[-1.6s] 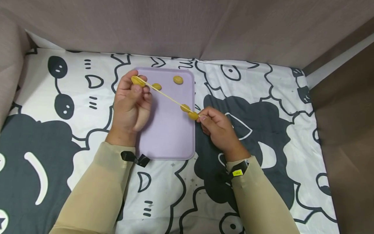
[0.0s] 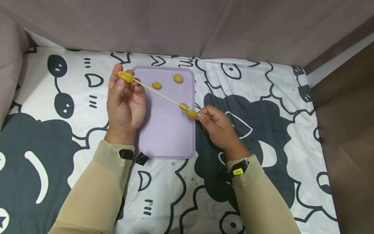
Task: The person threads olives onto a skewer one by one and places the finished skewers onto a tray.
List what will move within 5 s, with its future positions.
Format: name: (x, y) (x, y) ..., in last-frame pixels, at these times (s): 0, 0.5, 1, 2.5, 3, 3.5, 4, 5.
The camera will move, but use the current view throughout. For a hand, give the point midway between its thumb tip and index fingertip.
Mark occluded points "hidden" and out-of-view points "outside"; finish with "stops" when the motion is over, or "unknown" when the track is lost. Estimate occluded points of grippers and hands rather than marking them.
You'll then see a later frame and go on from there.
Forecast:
green olive: (126, 77) (127, 76) (131, 75) (148, 80) (153, 83) (158, 85) (163, 88) (170, 95)
left hand: (130, 74) (131, 73) (137, 75) (153, 82) (157, 85) (162, 89) (165, 92) (173, 98)

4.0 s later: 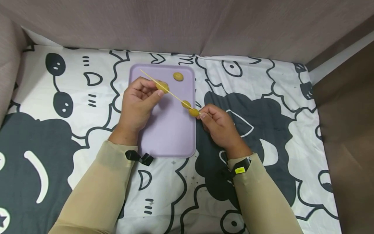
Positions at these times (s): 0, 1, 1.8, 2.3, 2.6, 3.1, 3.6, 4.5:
wooden skewer with olives: (176, 98) (176, 97) (175, 97) (175, 97) (176, 94) (183, 90) (186, 88) (186, 81)
green olive: (162, 86) (170, 93) (173, 97) (174, 98) (175, 96) (183, 93) (186, 91) (186, 85)
left hand: (165, 91) (173, 97) (177, 100) (178, 101) (179, 100) (164, 72) (167, 82) (170, 83)
right hand: (206, 117) (205, 116) (205, 117) (205, 116) (206, 114) (214, 112) (216, 112) (214, 109)

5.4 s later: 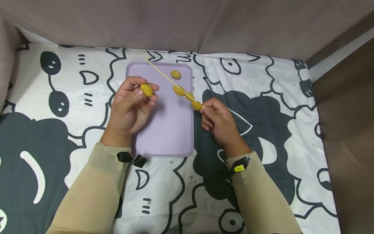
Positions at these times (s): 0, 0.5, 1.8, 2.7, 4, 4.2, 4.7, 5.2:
wooden skewer with olives: (180, 89) (177, 95) (170, 96) stops
green olive: (179, 91) (176, 98) (171, 98) stops
green olive: (147, 90) (138, 83) (123, 74) (125, 73) (137, 77) (138, 77) (142, 79) (147, 81)
left hand: (152, 87) (143, 79) (124, 71) (130, 70) (142, 77) (143, 77) (146, 79) (151, 81)

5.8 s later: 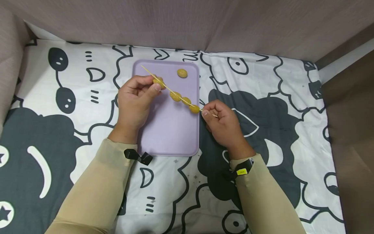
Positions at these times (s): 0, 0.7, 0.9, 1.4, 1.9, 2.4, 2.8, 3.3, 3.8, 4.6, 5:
wooden skewer with olives: (176, 95) (176, 94) (176, 94) (176, 94) (176, 94) (179, 93) (192, 91) (199, 85) (201, 84) (194, 88) (194, 89)
green olive: (176, 96) (176, 96) (176, 96) (176, 95) (176, 95) (179, 95) (191, 93) (200, 89) (201, 87) (195, 91) (195, 93)
green olive: (159, 83) (162, 85) (163, 85) (164, 85) (165, 86) (169, 86) (182, 84) (189, 77) (191, 75) (184, 81) (184, 82)
green olive: (182, 73) (182, 73) (182, 73) (182, 73) (182, 73) (182, 73) (182, 73) (182, 74) (181, 75) (176, 85) (169, 87)
left hand: (163, 85) (167, 86) (167, 87) (168, 88) (169, 88) (173, 86) (188, 79) (188, 74) (190, 76) (184, 86) (177, 87)
right hand: (209, 113) (209, 113) (209, 113) (209, 113) (209, 113) (210, 113) (223, 114) (228, 113) (229, 113) (226, 114) (226, 115)

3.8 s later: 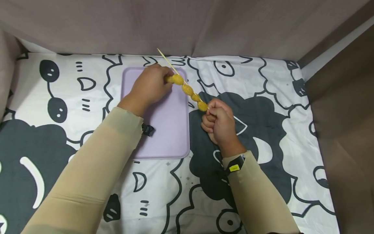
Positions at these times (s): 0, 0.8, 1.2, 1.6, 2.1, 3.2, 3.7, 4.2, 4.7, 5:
wooden skewer with olives: (187, 87) (181, 91) (181, 92) (177, 97) (174, 99) (167, 102) stops
green olive: (188, 90) (182, 94) (182, 96) (179, 99) (175, 102) (170, 105) stops
green olive: (178, 79) (171, 85) (171, 86) (167, 91) (163, 94) (157, 99) (156, 100) (157, 99) (158, 98) (159, 96)
green olive: (169, 79) (163, 88) (156, 91) (150, 91) (141, 86) (123, 79) (119, 79) (122, 79) (129, 79) (132, 80)
left hand: (178, 80) (171, 90) (164, 91) (155, 87) (147, 84) (128, 76) (124, 75) (126, 78) (134, 79) (136, 79)
right hand: (215, 113) (213, 114) (213, 115) (211, 116) (208, 117) (205, 118) stops

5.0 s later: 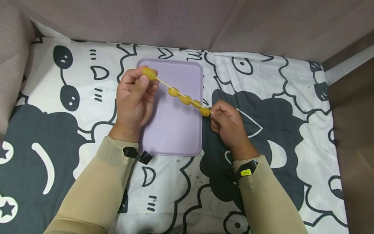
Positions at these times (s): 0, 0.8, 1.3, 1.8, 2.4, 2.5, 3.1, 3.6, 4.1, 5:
wooden skewer with olives: (183, 97) (184, 97) (185, 97) (185, 97) (185, 96) (185, 96) (175, 99) (173, 103) (183, 99) (191, 99)
green olive: (185, 99) (186, 99) (186, 99) (186, 99) (186, 98) (186, 98) (175, 100) (173, 103) (182, 99) (190, 99)
green olive: (174, 92) (174, 91) (174, 91) (174, 90) (174, 90) (174, 90) (167, 88) (167, 91) (181, 88) (190, 89)
green olive: (150, 73) (155, 75) (159, 78) (162, 80) (164, 80) (164, 80) (159, 77) (163, 79) (180, 78) (190, 79)
left hand: (154, 73) (159, 77) (161, 80) (164, 82) (167, 82) (167, 82) (163, 77) (167, 78) (177, 83) (178, 86)
right hand: (220, 116) (220, 116) (219, 116) (219, 116) (219, 116) (219, 115) (204, 126) (196, 134) (197, 132) (199, 132)

